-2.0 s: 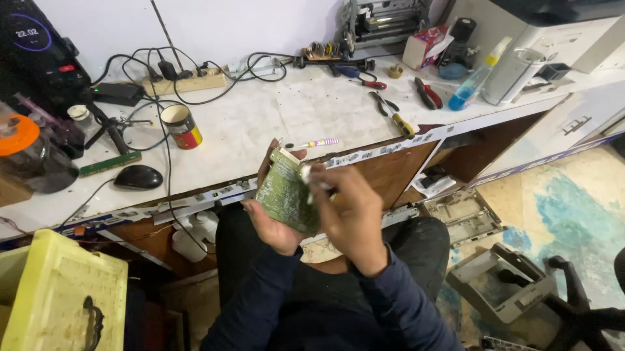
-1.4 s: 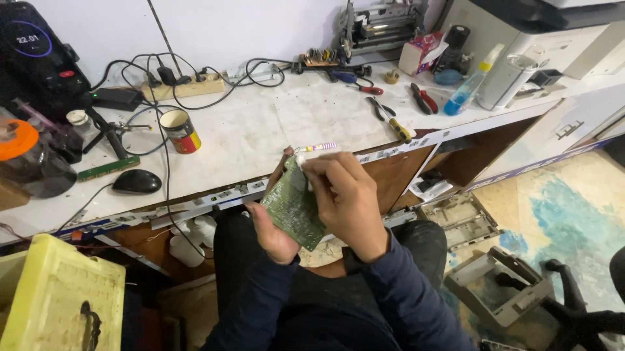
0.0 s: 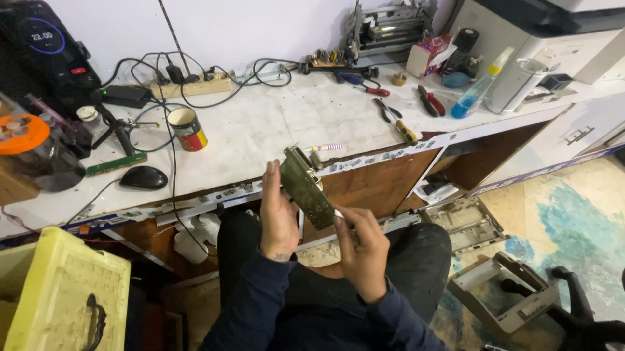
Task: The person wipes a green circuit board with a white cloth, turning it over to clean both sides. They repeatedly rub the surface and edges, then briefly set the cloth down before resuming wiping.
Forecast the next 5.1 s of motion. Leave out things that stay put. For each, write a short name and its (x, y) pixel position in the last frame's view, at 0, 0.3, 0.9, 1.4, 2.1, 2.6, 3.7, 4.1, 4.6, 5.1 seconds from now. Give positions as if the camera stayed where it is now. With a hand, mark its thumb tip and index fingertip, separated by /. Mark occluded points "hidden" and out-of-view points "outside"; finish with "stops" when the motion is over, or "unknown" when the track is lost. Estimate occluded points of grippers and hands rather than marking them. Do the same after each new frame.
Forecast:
green circuit board: (307, 189) (296, 203) (302, 207) (303, 192) (300, 210) (292, 201) (291, 212) (295, 213) (300, 212) (291, 207)
crumpled white cloth: (339, 215) (310, 246) (317, 208) (288, 187) (326, 199) (291, 189) (298, 193) (291, 195) (320, 194) (292, 207)
left hand: (268, 171)/(278, 157) (274, 170)/(290, 149) (260, 176)/(316, 162) (271, 178)/(317, 166) (252, 184)/(309, 159) (255, 180)/(297, 168) (240, 208)/(309, 163) (247, 206)/(312, 165) (239, 198)/(307, 160) (232, 196)/(302, 154)
right hand: (336, 220)/(337, 208) (308, 250)/(307, 235) (326, 216)/(324, 201) (292, 202)/(293, 192) (338, 199)/(335, 194) (296, 202)/(289, 190) (306, 203)/(301, 197) (300, 205)/(293, 198) (329, 198)/(326, 192) (302, 213)/(298, 209)

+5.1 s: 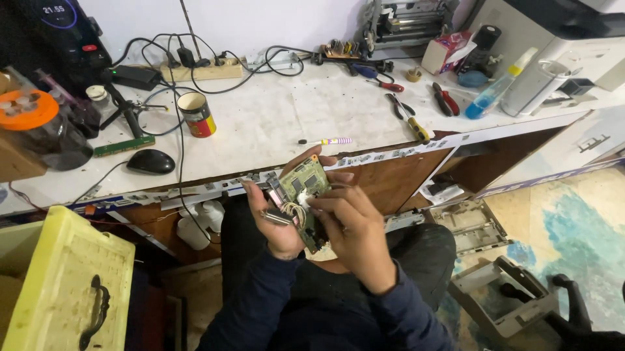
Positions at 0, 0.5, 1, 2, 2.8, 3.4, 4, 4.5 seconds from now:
green circuit board: (304, 199) (303, 197) (299, 202) (289, 188) (304, 185) (306, 183) (312, 187) (310, 187)
crumpled white cloth: (305, 200) (312, 201) (386, 216) (355, 241) (340, 232) (370, 229) (343, 235) (352, 233)
left hand: (245, 185)/(317, 145) (241, 180)/(315, 146) (229, 169)/(319, 144) (224, 178)/(309, 130) (262, 198)/(317, 133) (260, 197)/(314, 131) (273, 199)/(322, 132) (268, 199)/(317, 131)
right hand: (315, 206)/(311, 202) (322, 205)/(315, 205) (393, 218)/(384, 205) (367, 233)/(351, 223) (329, 216)/(328, 208) (351, 217)/(355, 219) (333, 220)/(333, 205) (335, 218)/(339, 214)

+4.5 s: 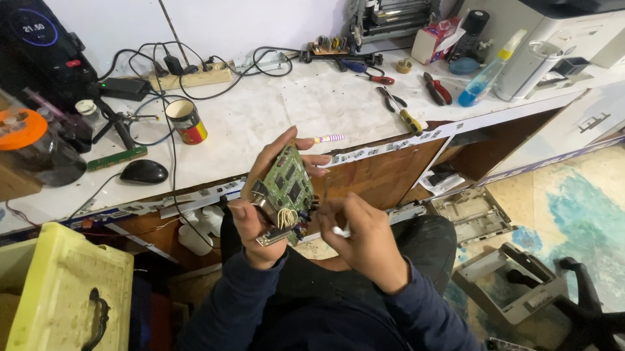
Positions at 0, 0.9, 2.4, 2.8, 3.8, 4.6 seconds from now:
green circuit board: (285, 191) (281, 208) (283, 207) (267, 198) (263, 196) (271, 189)
crumpled white cloth: (341, 232) (344, 241) (311, 192) (341, 190) (348, 197) (329, 187)
left hand: (239, 207)/(292, 133) (220, 311)/(252, 164) (234, 306)/(256, 159) (168, 248)/(226, 139) (164, 228)/(231, 138) (186, 195)/(247, 135)
right hand: (323, 218)/(326, 214) (318, 222)/(312, 199) (318, 208)/(318, 191) (348, 193)/(342, 183) (355, 197)/(351, 191) (330, 206)/(332, 201)

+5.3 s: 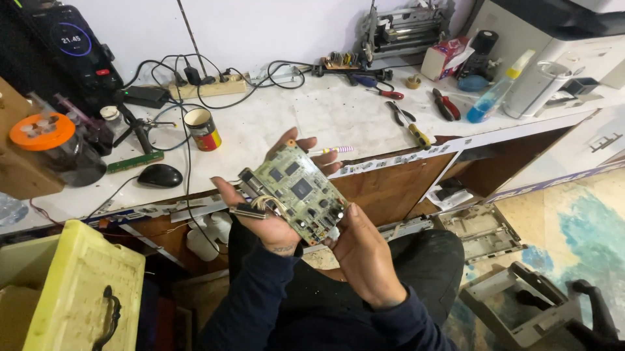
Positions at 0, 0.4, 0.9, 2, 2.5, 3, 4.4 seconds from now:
green circuit board: (298, 191) (335, 173) (298, 193) (304, 196) (306, 195) (303, 193) (320, 230)
crumpled white cloth: (331, 240) (353, 222) (316, 218) (304, 207) (307, 226) (301, 236) (340, 173)
left hand: (216, 183)/(293, 133) (262, 155)/(274, 191) (265, 165)/(309, 169) (270, 167)/(322, 157) (273, 167)/(325, 161) (263, 181)/(320, 158) (276, 206)/(330, 190)
right hand: (351, 208)/(328, 204) (372, 209)/(365, 207) (323, 237)/(318, 217) (313, 224)/(307, 207) (313, 242)/(314, 232) (310, 247)/(305, 240) (351, 179)/(350, 175)

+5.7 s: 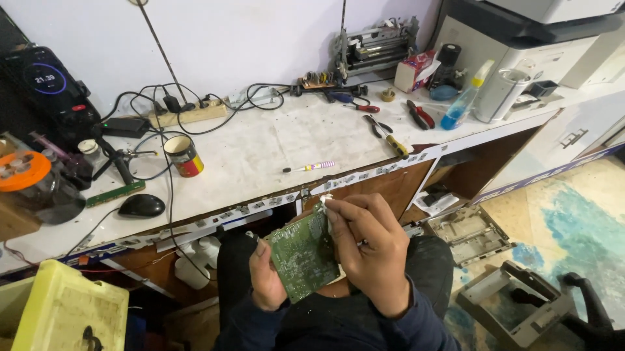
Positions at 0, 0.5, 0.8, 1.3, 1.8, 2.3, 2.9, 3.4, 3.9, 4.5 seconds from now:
green circuit board: (303, 255) (280, 244) (270, 233) (271, 234) (299, 234) (306, 243) (307, 223) (311, 228) (314, 240) (324, 226)
crumpled white cloth: (325, 200) (325, 224) (343, 221) (332, 229) (330, 208) (317, 206) (342, 243) hidden hidden hidden
left hand: (267, 246)/(273, 260) (232, 231)/(301, 196) (220, 215)/(291, 183) (225, 217)/(290, 186) (317, 273)/(304, 192) (334, 278)/(306, 202) (336, 245)/(289, 183) (299, 218)/(286, 199) (273, 215)/(291, 207) (249, 219)/(250, 210)
right hand: (332, 214)/(330, 201) (333, 230)/(330, 226) (351, 222)/(348, 219) (341, 228)/(336, 223) (340, 209)/(335, 197) (326, 212)/(326, 211) (344, 223)/(321, 225) (348, 222)/(334, 240) (361, 214)/(341, 227) (372, 203)/(365, 229)

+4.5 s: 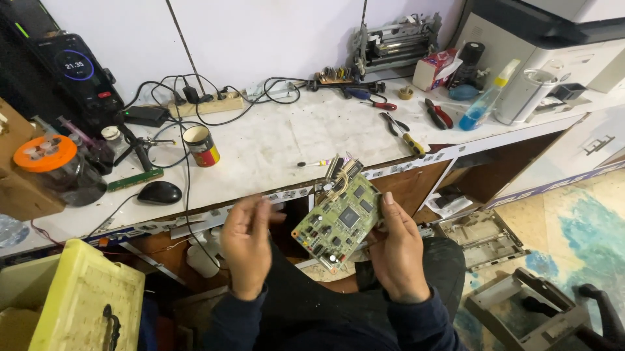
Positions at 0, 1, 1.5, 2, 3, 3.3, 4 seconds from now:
green circuit board: (340, 218) (407, 202) (351, 209) (307, 208) (302, 209) (302, 212) (292, 209)
crumpled white cloth: hidden (430, 225) (373, 231) (356, 230) (334, 222) (338, 221) (365, 218)
left hand: (266, 208)/(268, 199) (347, 275)/(350, 258) (362, 281)/(315, 196) (334, 237)/(301, 182) (327, 232)/(293, 189) (324, 237)/(288, 190) (311, 228)/(293, 183)
right hand: (389, 198)/(381, 223) (442, 204)/(437, 200) (391, 191)/(375, 195) (367, 223)/(355, 220) (338, 216)/(334, 217) (345, 224)/(343, 221) (371, 222)/(366, 215)

